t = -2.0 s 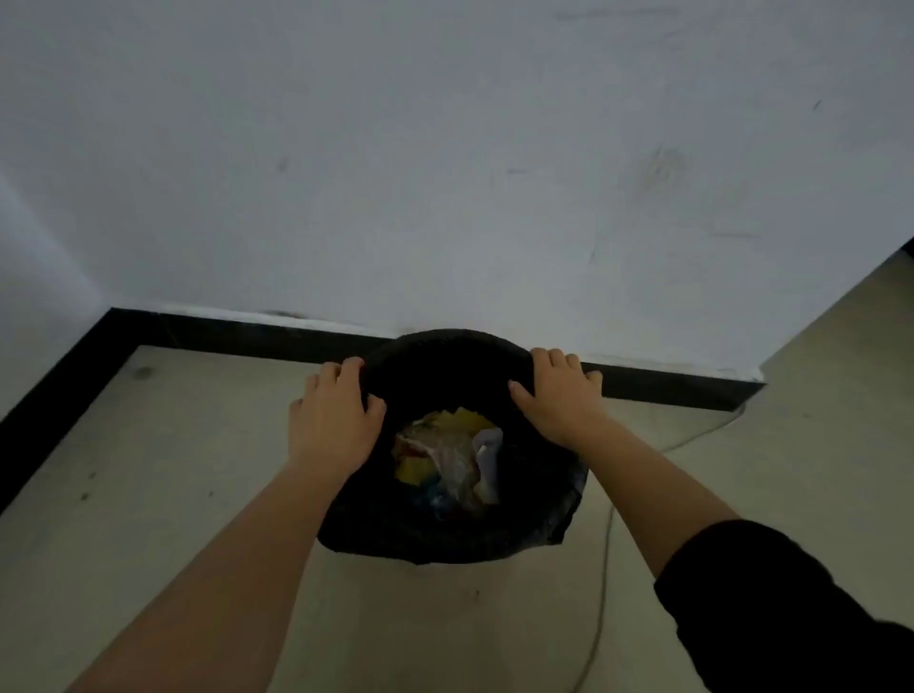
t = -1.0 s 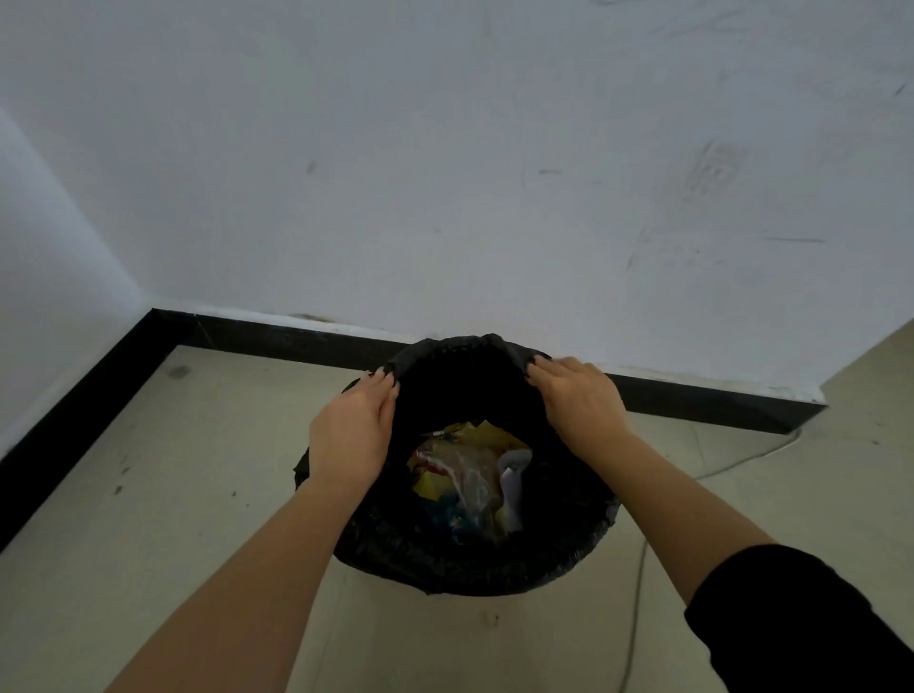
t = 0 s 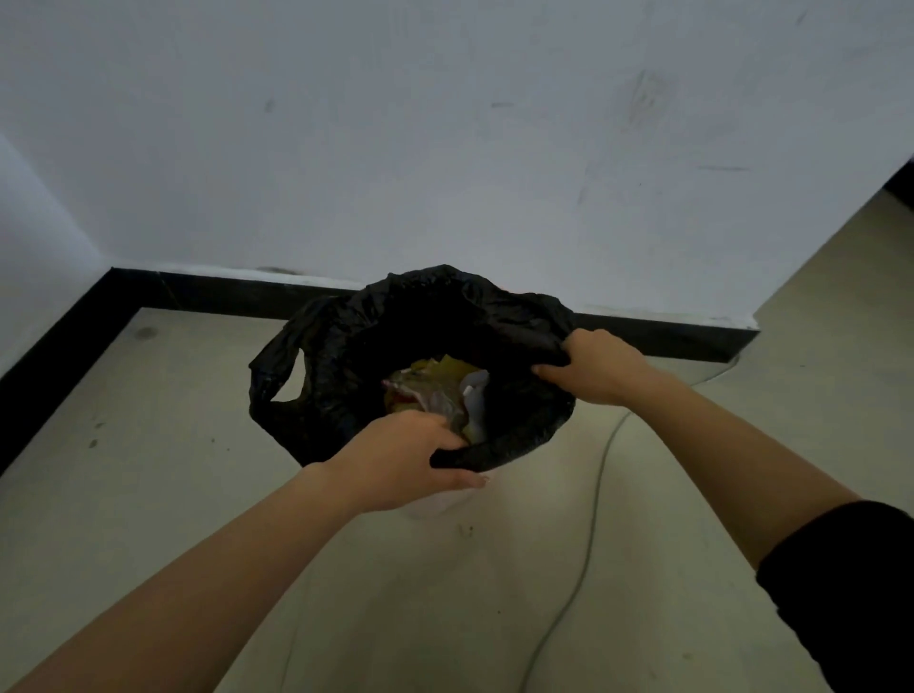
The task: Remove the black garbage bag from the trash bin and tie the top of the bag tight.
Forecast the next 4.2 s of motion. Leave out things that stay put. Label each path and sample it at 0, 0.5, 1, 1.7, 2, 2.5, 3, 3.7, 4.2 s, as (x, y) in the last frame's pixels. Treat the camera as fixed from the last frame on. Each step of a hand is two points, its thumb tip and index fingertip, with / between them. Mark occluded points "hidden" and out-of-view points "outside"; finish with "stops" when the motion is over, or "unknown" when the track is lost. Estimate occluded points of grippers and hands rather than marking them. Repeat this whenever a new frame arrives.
black garbage bag: (423, 372) (430, 361) (429, 365) (440, 367) (438, 363) (406, 296) (108, 210) (131, 478) (165, 480)
left hand: (491, 478)/(459, 466) (434, 373)/(416, 407) (359, 357)/(304, 343) (374, 359)/(363, 340) (382, 320)/(372, 361) (300, 165)/(335, 176) outside outside/(27, 451) (46, 428)/outside
right hand: (530, 368)/(569, 375) (490, 323)/(511, 346) (489, 339)/(521, 301) (495, 313)/(497, 304) (500, 297)/(503, 317) (482, 151)/(480, 182) outside (185, 364)/(190, 382) (193, 415)/(229, 411)

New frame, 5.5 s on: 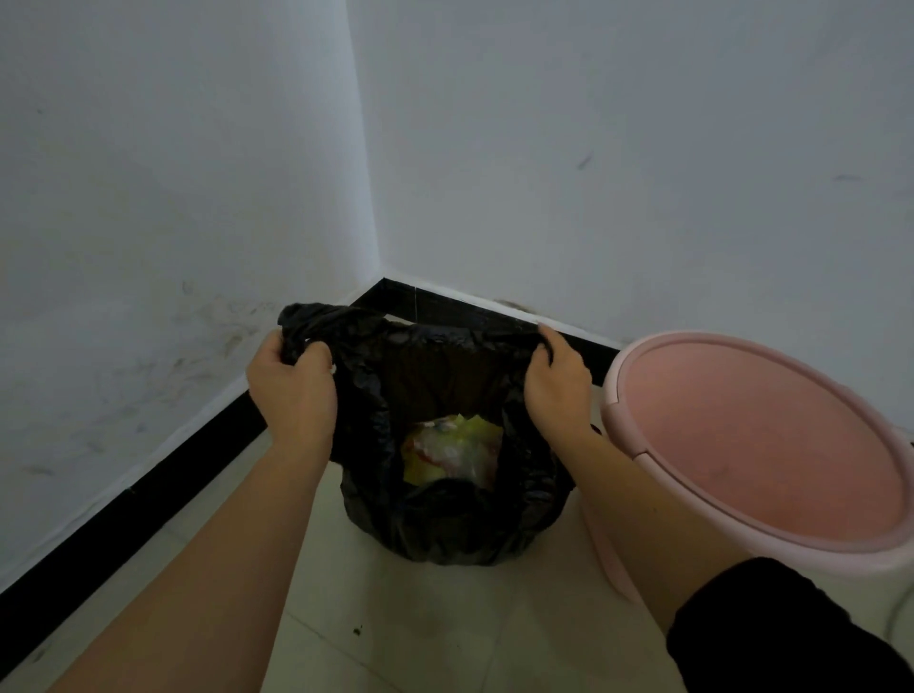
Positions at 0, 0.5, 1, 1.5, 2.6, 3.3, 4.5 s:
black garbage bag: (448, 443) (448, 464) (454, 448) (459, 436) (483, 455) (486, 467) (478, 475)
left hand: (322, 355)/(316, 356) (418, 443)/(367, 454) (384, 416)/(372, 415) (395, 356)/(353, 338) (485, 263)/(474, 228) (491, 303)/(496, 319) (480, 364)/(481, 346)
right hand: (543, 343)/(539, 321) (483, 473)/(496, 440) (510, 417)/(517, 394) (543, 353)/(523, 321) (525, 262)/(535, 261) (545, 245)/(535, 284) (498, 380)/(509, 344)

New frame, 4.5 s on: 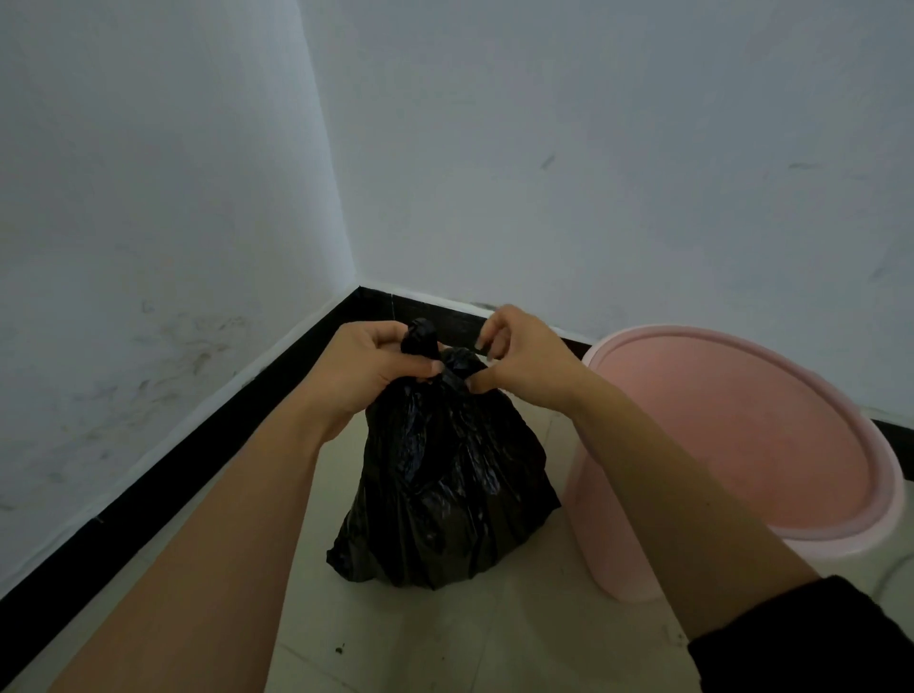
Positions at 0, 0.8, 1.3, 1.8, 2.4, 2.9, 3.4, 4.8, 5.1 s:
black garbage bag: (446, 483) (449, 486) (448, 490) (447, 489) (450, 487) (444, 490) (446, 492) (442, 497) (439, 502)
left hand: (441, 370)/(442, 351) (418, 361)/(407, 343) (413, 364)/(409, 365) (420, 346)/(424, 360) (352, 367)/(367, 383) (342, 375)/(368, 392) (392, 387)/(395, 412) (379, 423)/(388, 445) (356, 440)/(363, 459)
right hand: (463, 385)/(472, 347) (464, 359)/(451, 373) (455, 364)/(447, 341) (463, 345)/(470, 344) (496, 368)/(508, 373) (497, 354)/(492, 361) (474, 367)/(476, 382) (479, 401)/(485, 427) (500, 409)/(504, 435)

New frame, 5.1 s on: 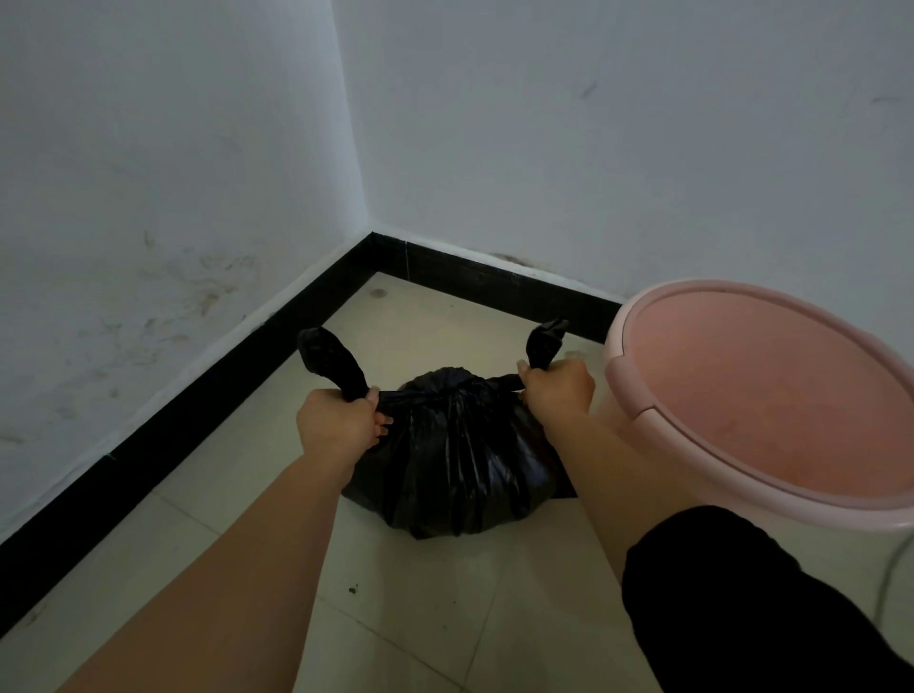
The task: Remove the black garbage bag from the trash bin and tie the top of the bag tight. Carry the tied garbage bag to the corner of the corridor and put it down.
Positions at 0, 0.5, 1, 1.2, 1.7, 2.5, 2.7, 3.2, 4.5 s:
black garbage bag: (457, 454) (456, 437) (469, 443) (473, 443) (485, 440) hidden hidden hidden hidden
left hand: (372, 387)/(379, 407) (430, 341)/(429, 354) (465, 373)/(472, 369) (477, 377)/(477, 374) (487, 376)/(461, 393) unknown
right hand: (523, 362)/(526, 390) (475, 316)/(478, 333) (480, 325)/(483, 327) (445, 315)/(473, 331) (455, 271)/(481, 297) unknown

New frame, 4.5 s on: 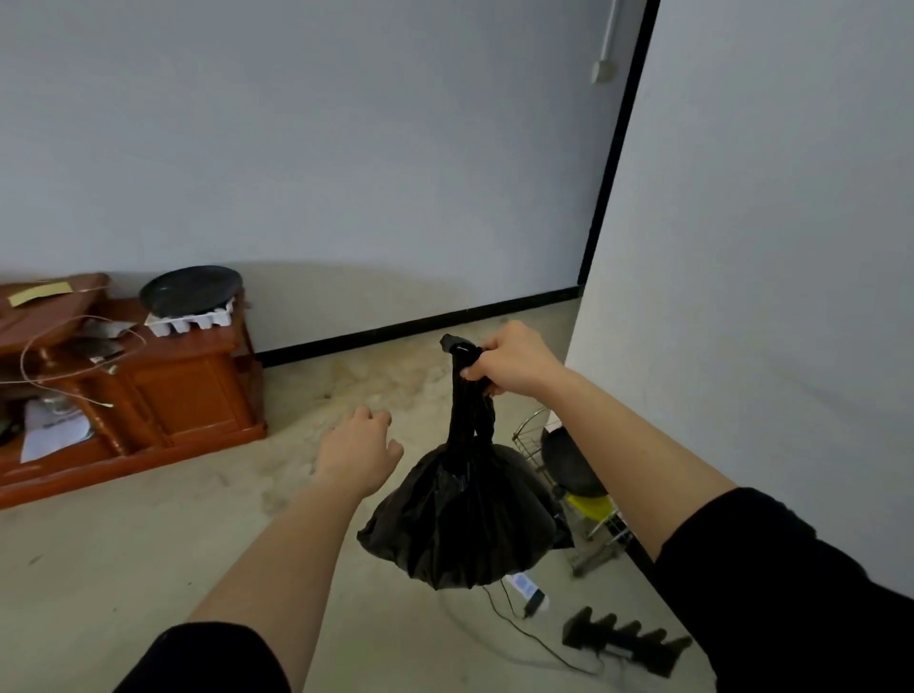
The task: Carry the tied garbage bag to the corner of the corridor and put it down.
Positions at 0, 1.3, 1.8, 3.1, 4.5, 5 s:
black garbage bag: (466, 512) (461, 213) (498, 199) (566, 226) (555, 268) (558, 268)
left hand: (397, 433)/(387, 413) (449, 195)/(450, 193) (491, 183)/(493, 183) (554, 213)/(557, 213) (552, 225)/(556, 227) (545, 233)/(549, 231)
right hand: (466, 369)/(470, 373) (469, 177)/(475, 182) (511, 174)/(515, 178) (576, 219)/(578, 217) (560, 261)/(562, 266) (558, 252)/(562, 256)

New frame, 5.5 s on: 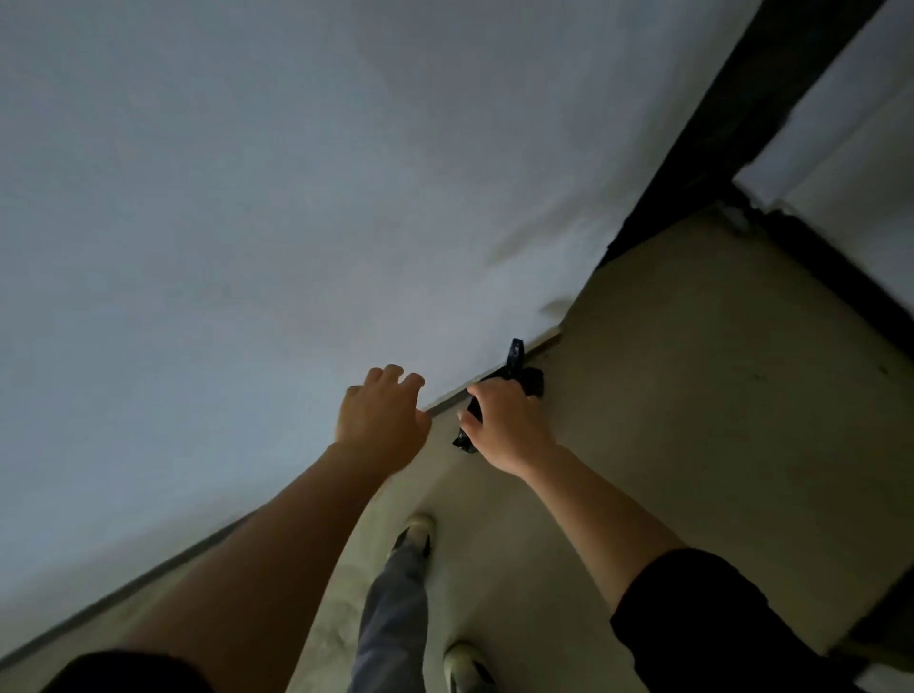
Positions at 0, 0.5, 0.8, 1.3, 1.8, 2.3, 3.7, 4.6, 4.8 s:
left hand: (422, 404)/(421, 372) outside unknown
right hand: (459, 405)/(471, 393) outside/(162, 627) outside unknown

